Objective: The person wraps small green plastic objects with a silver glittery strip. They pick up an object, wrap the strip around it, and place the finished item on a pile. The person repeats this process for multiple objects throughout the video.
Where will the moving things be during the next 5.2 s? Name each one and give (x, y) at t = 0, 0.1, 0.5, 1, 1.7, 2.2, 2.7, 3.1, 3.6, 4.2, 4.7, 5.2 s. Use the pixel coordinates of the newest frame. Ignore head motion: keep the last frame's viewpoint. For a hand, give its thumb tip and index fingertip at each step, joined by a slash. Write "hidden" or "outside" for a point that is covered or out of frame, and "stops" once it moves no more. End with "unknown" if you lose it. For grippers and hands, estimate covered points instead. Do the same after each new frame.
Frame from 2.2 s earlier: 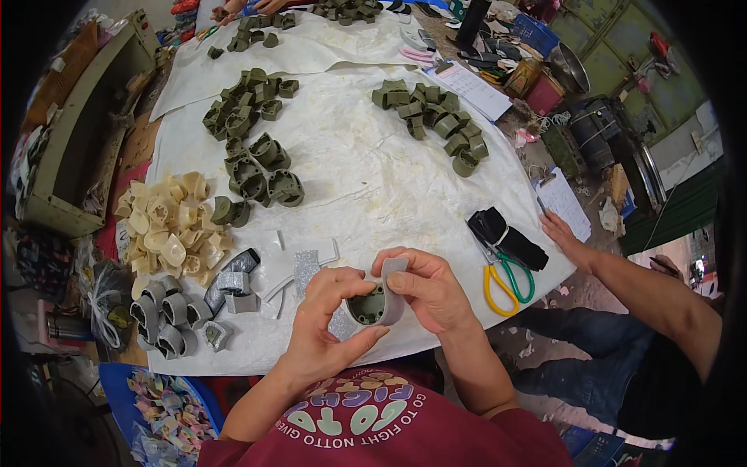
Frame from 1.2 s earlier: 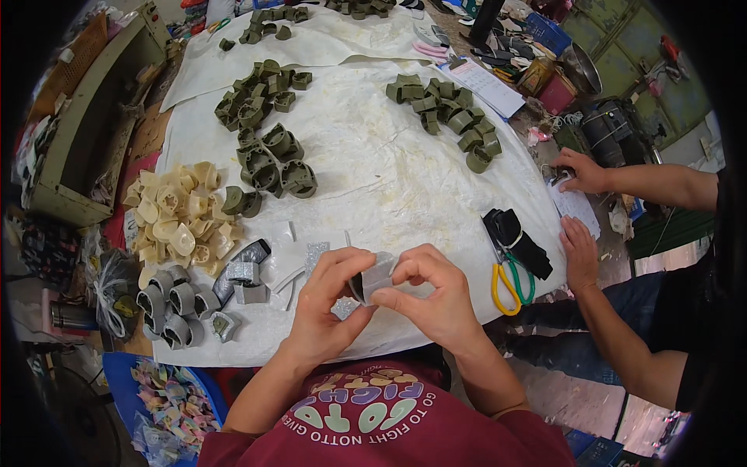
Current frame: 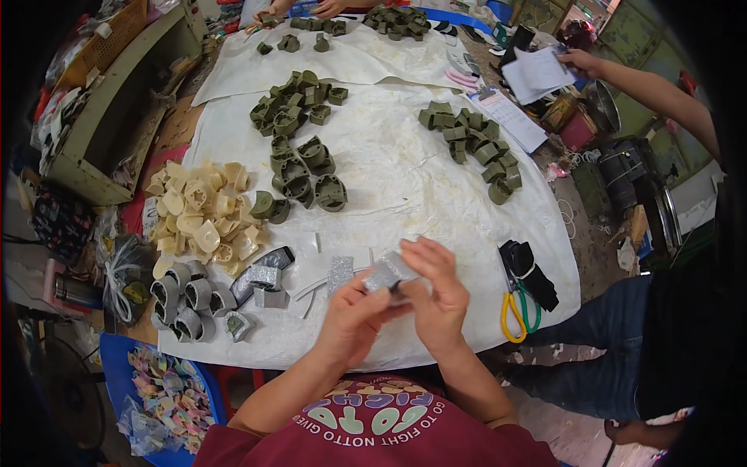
green plastic heel piece: (391, 281) (376, 270) (392, 288) (387, 288) (386, 289) (388, 286) (373, 280) (379, 294) (365, 282) (364, 285) (369, 298) (360, 286)
silver glitter strip: (386, 273) (382, 282) (379, 296) (377, 294) (376, 291) (372, 288) (359, 285) (361, 296) (364, 279) (368, 299) (371, 309) (353, 276)
left hand: (383, 293)/(390, 260) (385, 298)/(380, 256) (390, 312)/(388, 262) (390, 317)/(385, 259) (389, 318)/(361, 248) (381, 315)/(356, 242) (364, 303)/(335, 235) (358, 312)/(344, 238) (372, 288)/(360, 248) (352, 306)/(350, 247) (351, 305)/(348, 246) (348, 296)/(334, 235)
right hand: (401, 281)/(406, 255) (397, 286)/(394, 260) (409, 273)/(382, 260) (390, 274)/(370, 264) (395, 281)/(374, 259) (397, 270)/(373, 255) (376, 294)/(376, 249) (395, 295)/(368, 271) (375, 294)/(373, 268) (364, 318)/(362, 261) (361, 321)/(351, 273) (381, 277)/(359, 254)

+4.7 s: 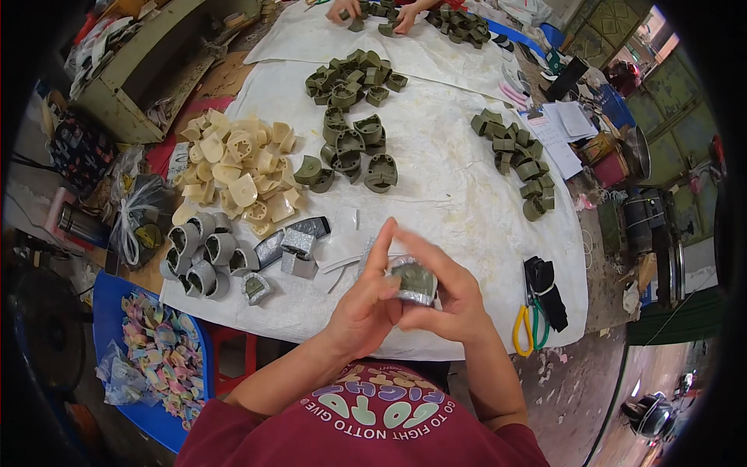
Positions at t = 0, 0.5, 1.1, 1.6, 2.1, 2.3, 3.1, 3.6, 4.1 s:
green plastic heel piece: (412, 281) (405, 268) (375, 263) (240, 232) (247, 235) stops
silver glitter strip: (412, 293) (400, 257) (378, 261) (246, 232) stops
silver glitter strip: (387, 318) (387, 318) (387, 318) (387, 318) (378, 286) (392, 278) (410, 275) (465, 291) (497, 312)
silver glitter strip: hidden hidden hidden (376, 283) (378, 286) (394, 274) (464, 280) (422, 284) (377, 286)
left hand: (397, 285)/(395, 228) (396, 275)/(384, 213) (375, 248)/(385, 218) (244, 240)/(245, 215) (320, 260)/(317, 234) (381, 265)/(383, 255) (406, 260)/(404, 256) (475, 280)/(473, 282) (504, 149)/(511, 134)
right hand: (399, 304)/(402, 253) (429, 263)/(408, 237) (387, 265)/(379, 235) (406, 285)/(409, 271) (387, 253)/(390, 244) (410, 260)/(419, 249) (511, 259)/(476, 237) (447, 293)/(488, 246) (498, 299)/(500, 297)

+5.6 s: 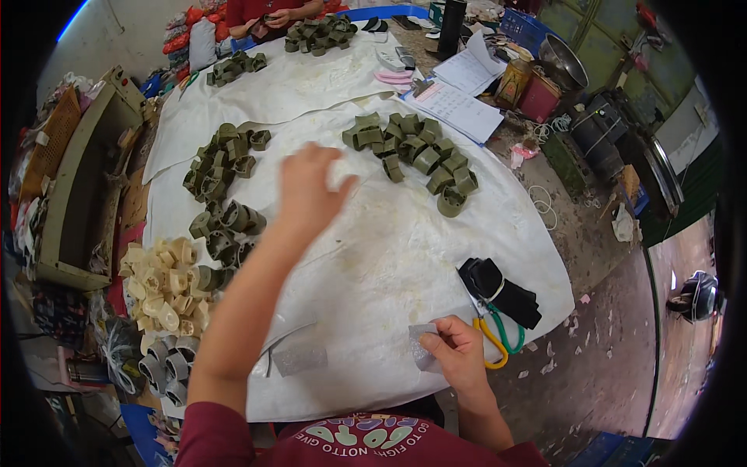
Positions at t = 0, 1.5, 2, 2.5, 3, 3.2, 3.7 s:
silver glitter strip: (425, 346) (425, 348) (449, 340) (439, 365) (402, 360) (394, 363) (379, 379)
green plastic heel piece: hidden hidden (331, 110) (360, 250) (332, 268) (340, 294) (343, 341)
green plastic heel piece: hidden hidden (335, 127) (363, 269) (363, 279) stops
left hand: (344, 175)/(336, 156) (307, 167)/(303, 128) (328, 125)/(327, 114) (350, 265)/(352, 250) (322, 283)/(337, 273) (328, 313)/(343, 302) (338, 352)/(337, 341)
right hand: (423, 338)/(426, 332) (424, 341)/(427, 334) (445, 331)/(450, 325) (439, 360)/(443, 353) (397, 358)/(398, 350) (388, 362)/(388, 354) (376, 373)/(374, 366)

